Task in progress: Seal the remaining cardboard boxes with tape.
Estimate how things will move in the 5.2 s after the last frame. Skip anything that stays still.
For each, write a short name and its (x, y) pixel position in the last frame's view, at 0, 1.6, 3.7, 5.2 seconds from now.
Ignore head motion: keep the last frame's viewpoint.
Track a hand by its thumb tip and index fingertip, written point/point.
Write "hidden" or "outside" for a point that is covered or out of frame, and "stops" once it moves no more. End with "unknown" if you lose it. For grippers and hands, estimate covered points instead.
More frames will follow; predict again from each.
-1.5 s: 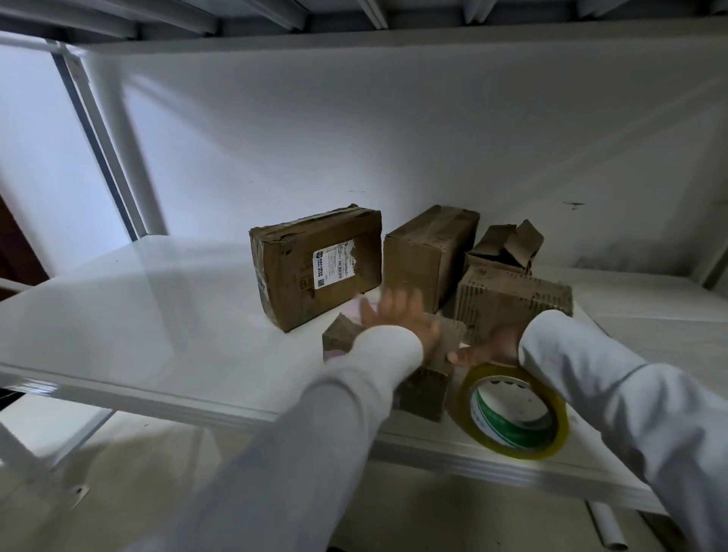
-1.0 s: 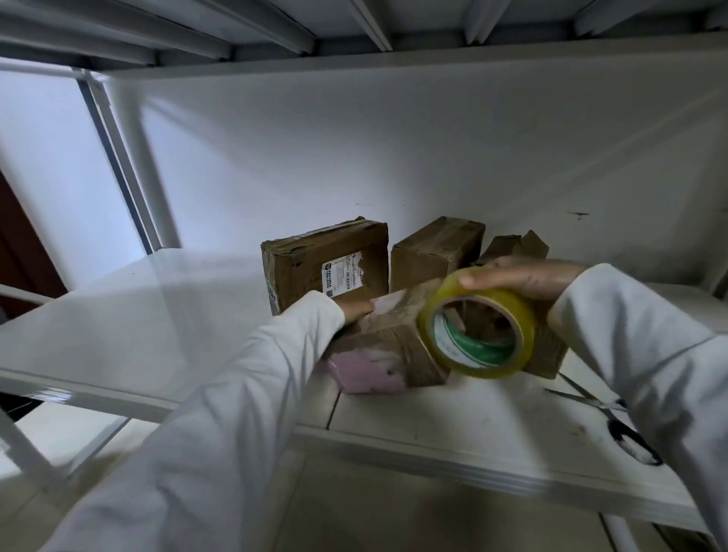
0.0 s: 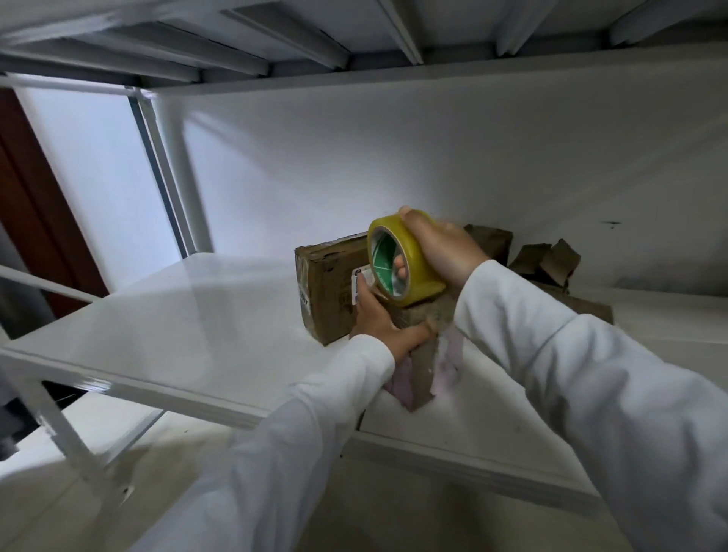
yellow tape roll: (405, 258) (467, 298) (536, 385) (525, 410)
small cardboard box with pink patches: (421, 347) (412, 303) (432, 362) (426, 352)
left hand: (442, 326)/(362, 268) (436, 249)/(401, 264) (389, 302)/(369, 299) (501, 333)/(501, 278)
right hand: (395, 203)/(390, 246) (469, 259)/(454, 270) (485, 321)/(499, 329) (477, 350)/(485, 335)

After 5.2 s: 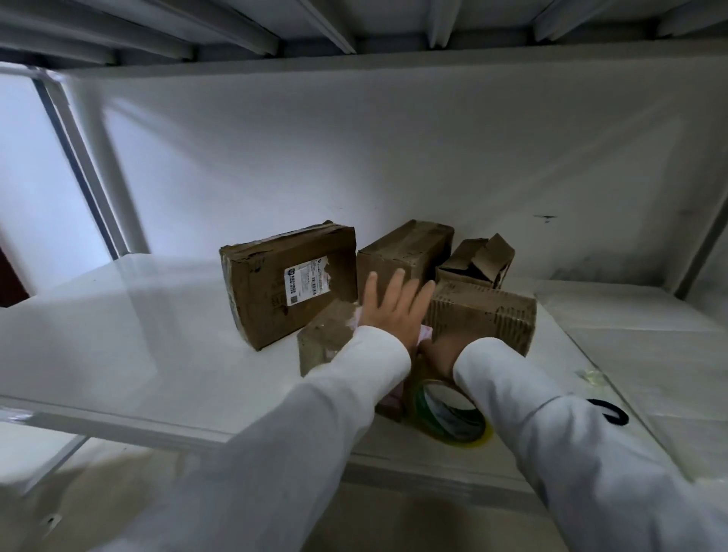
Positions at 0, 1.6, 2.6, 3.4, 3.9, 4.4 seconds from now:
yellow tape roll: (448, 407) (400, 283) (399, 293) (387, 344) (388, 337) (394, 348)
small cardboard box with pink patches: (355, 353) (373, 336) (352, 320) stops
left hand: (429, 330)/(428, 274) (344, 288)/(320, 288) (373, 303)/(311, 268) (329, 247)/(332, 243) (357, 272)/(324, 261) (385, 287)/(324, 250)
right hand: (401, 349)/(414, 333) (398, 232)/(394, 275) (349, 248)/(376, 268) (346, 292)/(361, 301) (342, 285)/(365, 292) (358, 307)/(375, 315)

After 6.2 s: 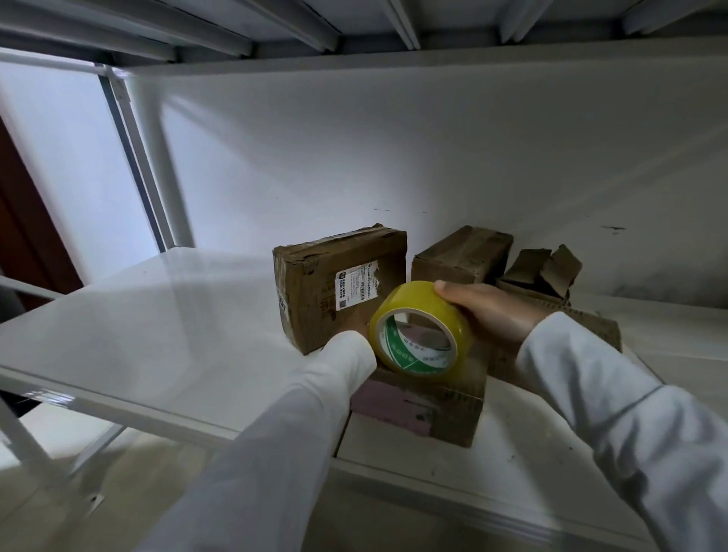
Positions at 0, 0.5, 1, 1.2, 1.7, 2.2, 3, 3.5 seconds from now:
yellow tape roll: (419, 332) (417, 330) (460, 346) (486, 350) (486, 347) (478, 330) (409, 291) (355, 297)
small cardboard box with pink patches: hidden hidden (419, 393) (415, 387) (416, 389) (418, 386) (397, 388) (397, 388)
right hand: (427, 281)/(417, 300) (409, 282)/(418, 305) (431, 290)/(447, 318) (454, 292)/(471, 322) (541, 381)/(492, 357) (489, 341)/(479, 319) (412, 301)/(414, 276) (392, 317)/(387, 311)

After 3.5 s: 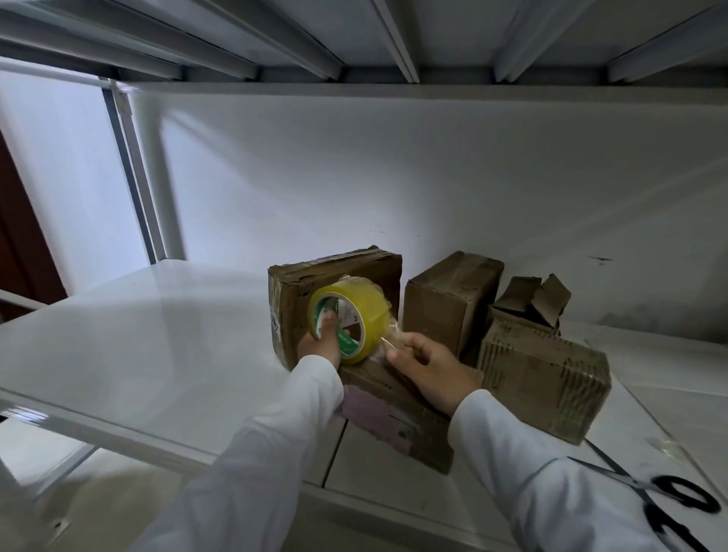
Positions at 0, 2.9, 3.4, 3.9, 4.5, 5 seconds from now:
yellow tape roll: (348, 320) hidden (281, 322) (277, 323) (278, 322) (332, 289)
right hand: (385, 342)/(381, 336) (360, 309)/(357, 283) (346, 318)/(348, 308) (332, 337)/(335, 361) (315, 374)/(341, 378) (349, 298)/(343, 311)

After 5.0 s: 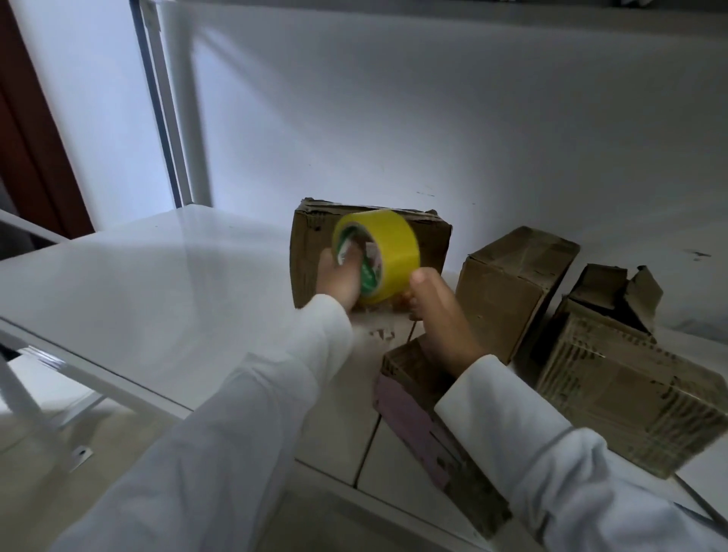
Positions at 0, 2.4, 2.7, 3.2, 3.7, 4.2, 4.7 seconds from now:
yellow tape roll: (375, 255) (532, 400) outside outside (570, 473) (589, 445) (614, 431)
small cardboard box with pink patches: (432, 432) (450, 441) (451, 418) (455, 418) (423, 378) (417, 387) (431, 402)
left hand: (356, 237)/(350, 247) (404, 332)/(396, 342) (420, 311)/(378, 324) (404, 319)/(369, 316) (511, 364)/(491, 330) (496, 333)/(471, 340) (536, 391)/(483, 345)
right hand: (408, 269)/(393, 283) (525, 314)/(497, 340) (657, 444)/(595, 415) (552, 493)/(553, 441) (500, 402)/(502, 375) (514, 403)/(534, 358) (561, 390)/(569, 360)

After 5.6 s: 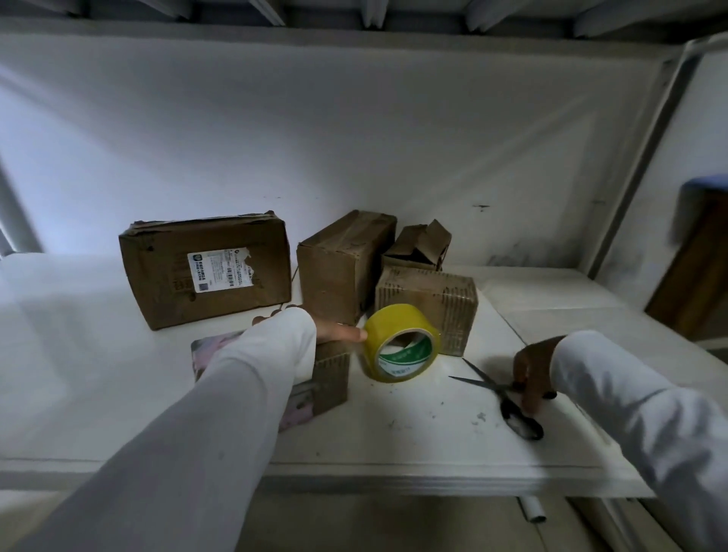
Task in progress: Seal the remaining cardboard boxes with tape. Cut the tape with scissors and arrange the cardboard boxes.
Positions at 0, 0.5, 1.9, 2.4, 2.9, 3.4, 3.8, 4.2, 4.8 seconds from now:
black-handled scissors: (505, 396) (501, 375) (390, 392) (374, 382) (374, 383) (365, 354) (378, 357) (360, 365) (451, 304)
left hand: (360, 333)/(329, 314) (363, 333)/(325, 310) (360, 334)/(340, 321) (337, 302)/(305, 310) (320, 301)/(302, 317) (318, 302)/(306, 319) (317, 302)/(303, 317) (318, 301)/(304, 316) (322, 296)/(306, 316)
right hand: (518, 414)/(523, 393) (515, 382)/(495, 374) (391, 386)/(364, 397) (362, 363)/(362, 390) (363, 349)/(363, 388) (356, 315)/(350, 369) (361, 339)/(371, 360) (368, 337)/(341, 381) (418, 289)/(432, 309)

